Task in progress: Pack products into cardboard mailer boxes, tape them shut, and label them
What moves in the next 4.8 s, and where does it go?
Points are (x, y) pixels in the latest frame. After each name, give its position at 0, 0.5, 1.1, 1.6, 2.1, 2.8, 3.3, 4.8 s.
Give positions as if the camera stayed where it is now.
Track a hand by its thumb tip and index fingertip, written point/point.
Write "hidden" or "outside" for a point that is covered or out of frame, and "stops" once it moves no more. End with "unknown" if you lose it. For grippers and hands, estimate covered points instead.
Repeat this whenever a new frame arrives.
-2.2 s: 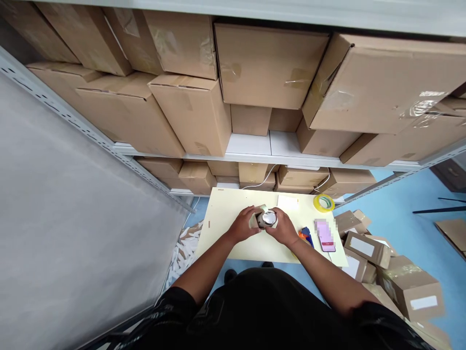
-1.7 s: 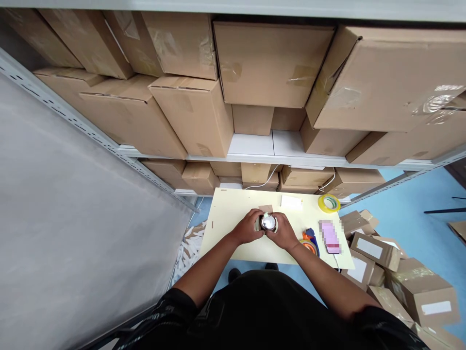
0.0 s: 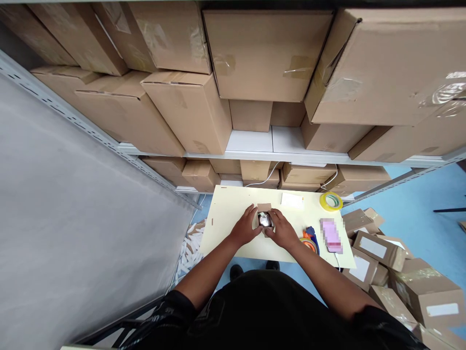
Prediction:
green and white product box: (264, 219) (266, 218) (268, 218) (265, 221) (234, 199) (228, 188) stops
left hand: (261, 228)/(259, 210) (262, 228)/(262, 219) (261, 220)/(266, 219) (259, 232)/(255, 217) unknown
right hand: (268, 228)/(268, 211) (271, 229)/(268, 219) (269, 221)/(270, 212) (271, 236)/(269, 220) (240, 211)/(239, 196) (240, 211)/(244, 203) (253, 218)/(252, 212) outside

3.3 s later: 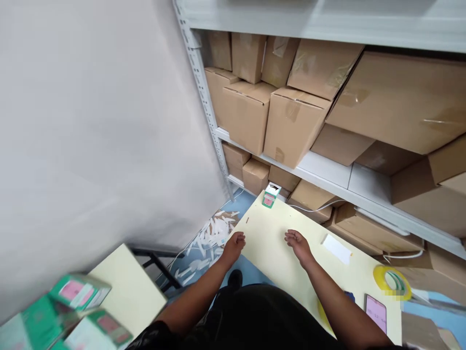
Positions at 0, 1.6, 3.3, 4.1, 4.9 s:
right hand: (287, 237)/(287, 232) outside outside unknown

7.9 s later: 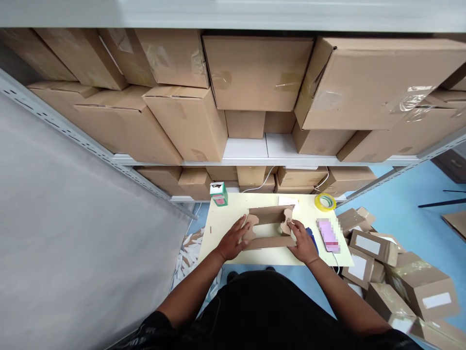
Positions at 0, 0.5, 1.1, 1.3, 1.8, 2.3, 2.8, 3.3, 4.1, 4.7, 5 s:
brown cardboard mailer box: (268, 227) (272, 224) (275, 226) (273, 225) (279, 224) (280, 224) (280, 223) (281, 223) (278, 225) (266, 241) (266, 241)
blue and orange tape dispenser: (310, 238) (310, 238) (310, 238) (310, 238) (310, 238) (307, 242) (305, 241) (309, 240) (323, 238) (280, 218) (281, 219)
left hand: (250, 240)/(252, 222) (253, 239)/(254, 230) (255, 224)/(258, 222) (254, 225)/(256, 224) (255, 225)/(259, 221) (256, 225)/(259, 221) (256, 224)/(260, 223) (255, 224)/(259, 223) (259, 225)/(265, 226) (260, 214)/(264, 218) (260, 217)/(263, 220)
right hand: (289, 241)/(287, 221) (288, 230)/(288, 224) (286, 227)/(294, 214) (285, 227)/(290, 215) (290, 228)/(293, 216) (299, 256)/(300, 251) (308, 247)/(316, 243) (313, 243)/(315, 241) (327, 232)/(324, 229) (279, 223)/(279, 215) (279, 222)/(277, 218)

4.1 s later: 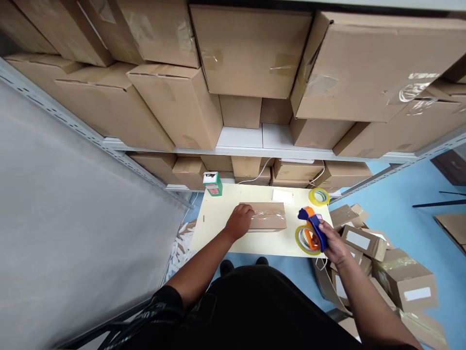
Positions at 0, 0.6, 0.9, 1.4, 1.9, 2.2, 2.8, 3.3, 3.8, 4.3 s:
brown cardboard mailer box: (265, 216) (249, 230) (249, 230) (249, 230) (249, 230) (249, 230) (277, 234) (280, 233) (259, 227) (241, 223)
blue and orange tape dispenser: (312, 231) (267, 212) (268, 212) (263, 213) (268, 215) (281, 219) (283, 223) (284, 224) (260, 217) (261, 216)
left hand: (250, 217)/(256, 217) (250, 206)/(254, 210) (251, 208)/(254, 211) (234, 213)/(236, 218) (233, 225)/(236, 229) (241, 223)/(243, 229) (261, 229)/(262, 231) (276, 253)/(271, 213) (249, 241)/(251, 206) (239, 238)/(242, 206)
right hand: (315, 225)/(313, 223) (268, 215)/(270, 207) (269, 214)/(268, 210) (261, 216)/(265, 214) (267, 216)/(269, 213) (279, 220)/(281, 217) (283, 226)/(284, 221) (282, 227)/(283, 221) (258, 219)/(262, 216) (258, 218)/(263, 215)

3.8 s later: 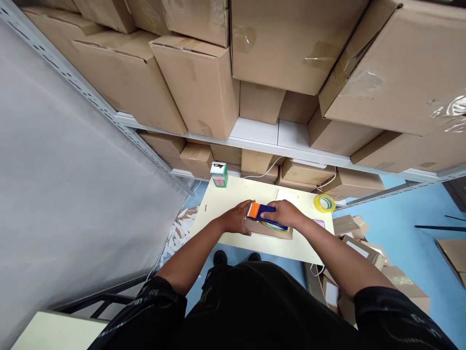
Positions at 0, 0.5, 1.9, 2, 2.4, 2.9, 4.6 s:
brown cardboard mailer box: (268, 227) (249, 220) (266, 211) (266, 211) (267, 216) (259, 223) (249, 226)
blue and orange tape dispenser: (265, 215) (267, 214) (298, 235) (300, 236) (289, 226) (295, 229) (295, 229)
left hand: (249, 237)/(255, 203) (239, 233)/(246, 201) (237, 231)/(245, 199) (238, 232)/(245, 199) (238, 232)/(245, 200) (239, 212)/(238, 209) (231, 219)/(234, 212)

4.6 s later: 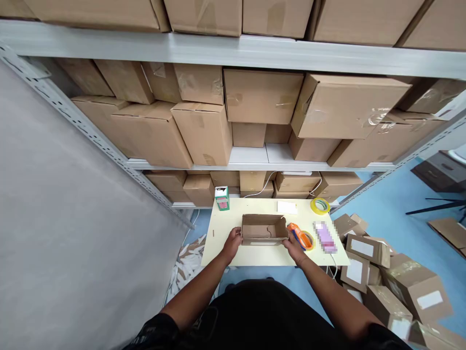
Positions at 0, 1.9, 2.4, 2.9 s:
brown cardboard mailer box: (264, 229) (222, 292) outside outside
left hand: (242, 236)/(243, 229) (187, 347)/(186, 332) outside outside

